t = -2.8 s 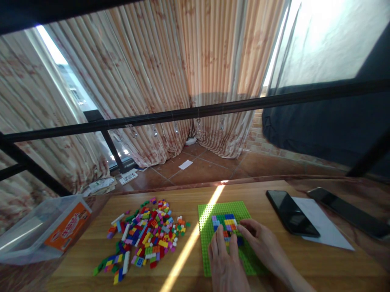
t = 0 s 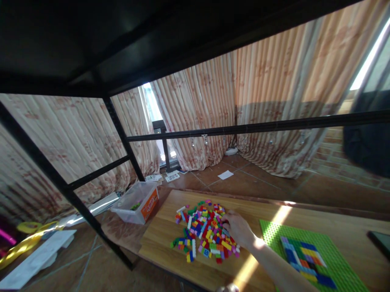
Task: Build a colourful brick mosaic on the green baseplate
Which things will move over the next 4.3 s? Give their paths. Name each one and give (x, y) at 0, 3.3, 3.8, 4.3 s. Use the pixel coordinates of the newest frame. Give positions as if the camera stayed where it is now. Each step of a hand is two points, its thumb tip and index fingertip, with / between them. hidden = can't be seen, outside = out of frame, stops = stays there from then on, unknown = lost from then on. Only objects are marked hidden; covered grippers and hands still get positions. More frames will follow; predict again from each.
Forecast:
right hand: (226, 224)/(222, 227) (316, 266)/(301, 260) (316, 265)/(303, 258) (323, 257)/(315, 248)

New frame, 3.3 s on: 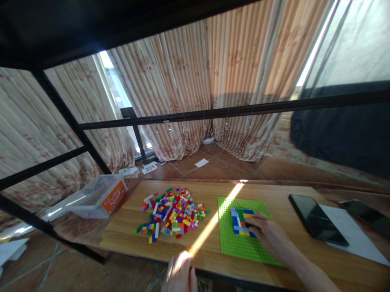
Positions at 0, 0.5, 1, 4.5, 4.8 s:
right hand: (251, 226)/(243, 224) (251, 226)/(244, 223) (256, 219)/(254, 213) (191, 231)/(189, 242) (215, 205)/(212, 205)

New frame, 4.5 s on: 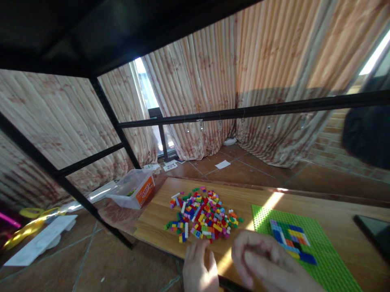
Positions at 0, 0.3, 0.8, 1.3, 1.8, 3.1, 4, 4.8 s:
yellow brick: hidden hidden (251, 236) (316, 255) (306, 250) (303, 249) hidden hidden
left hand: (208, 251)/(210, 242) (200, 218)/(201, 217) (245, 238)/(249, 239) (310, 257)/(320, 261) (278, 232)/(275, 218) (290, 242)/(273, 217) (211, 226)/(218, 221) (212, 224)/(215, 223)
right hand: (245, 240)/(241, 252) (263, 213)/(258, 213) (308, 219)/(301, 223) (323, 261)/(311, 257) (317, 256)/(314, 257) (308, 247)/(309, 252) (311, 230)/(309, 239) (305, 230)/(302, 238)

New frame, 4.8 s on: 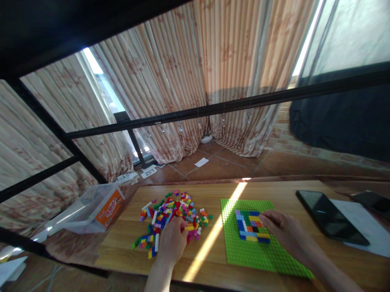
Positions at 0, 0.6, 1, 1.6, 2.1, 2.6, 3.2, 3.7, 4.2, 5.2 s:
yellow brick: (190, 229) (228, 227) (253, 233) (261, 237) (262, 235) (263, 234) (263, 235) hidden hidden hidden
left hand: (183, 232)/(185, 229) (221, 231)/(223, 232) (248, 236)/(253, 233) (248, 231)/(238, 213) (252, 233)/(238, 213) (253, 233)/(237, 212) (209, 216)/(206, 205) (162, 231)/(169, 226) (182, 247)/(186, 230) (206, 240)/(205, 226)
right hand: (260, 216)/(260, 224) (253, 225)/(248, 228) (260, 234)/(256, 237) (270, 240)/(270, 243) (270, 237)/(272, 241) (268, 237)/(271, 240) (263, 217)/(262, 223) (243, 218)/(242, 223) (236, 221)/(234, 224) (233, 224)/(228, 224)

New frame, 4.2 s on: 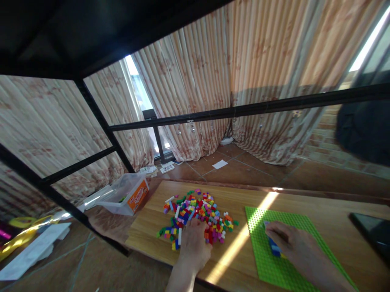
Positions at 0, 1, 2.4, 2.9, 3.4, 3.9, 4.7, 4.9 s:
long red brick: hidden (233, 231) (282, 249) (288, 250) (287, 250) (287, 251) (281, 251) (281, 251)
left hand: (206, 245)/(210, 229) (235, 244)/(234, 229) (268, 248)/(268, 239) (274, 246)/(270, 238) (274, 246)/(268, 236) (275, 247)/(270, 240) (253, 232)/(258, 233) (257, 235)/(259, 233)
right hand: (268, 231)/(266, 234) (268, 234)/(260, 232) (289, 251)/(284, 254) (298, 243)/(296, 248) (300, 247)/(302, 241) (298, 248)/(295, 236) (282, 236)/(285, 220) (281, 237)/(285, 222)

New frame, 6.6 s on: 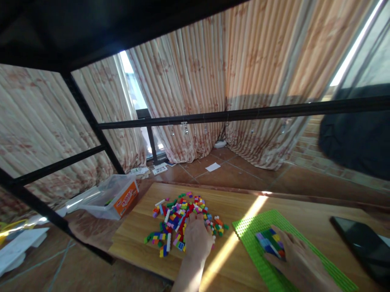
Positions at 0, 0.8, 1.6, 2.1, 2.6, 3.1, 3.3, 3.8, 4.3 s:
green baseplate with brick mosaic: (279, 251) (274, 249) stops
pale blue-grey brick: hidden hidden hidden hidden hidden hidden (197, 211) (249, 237) (285, 238)
left hand: (206, 226)/(203, 218) (203, 223)/(204, 219) (203, 226)/(205, 223) (206, 227)/(208, 222) (209, 221)/(211, 219) (204, 219)/(205, 219) (203, 215)/(207, 223) (245, 220)/(248, 241) (255, 224)/(259, 242)
right hand: (271, 250)/(271, 227) (290, 262)/(273, 224) (287, 260)/(273, 228) (287, 260)/(273, 230) (280, 258)/(270, 232) (279, 259)/(270, 233) (279, 258)/(270, 233) (265, 244)/(255, 229) (289, 243)/(281, 239)

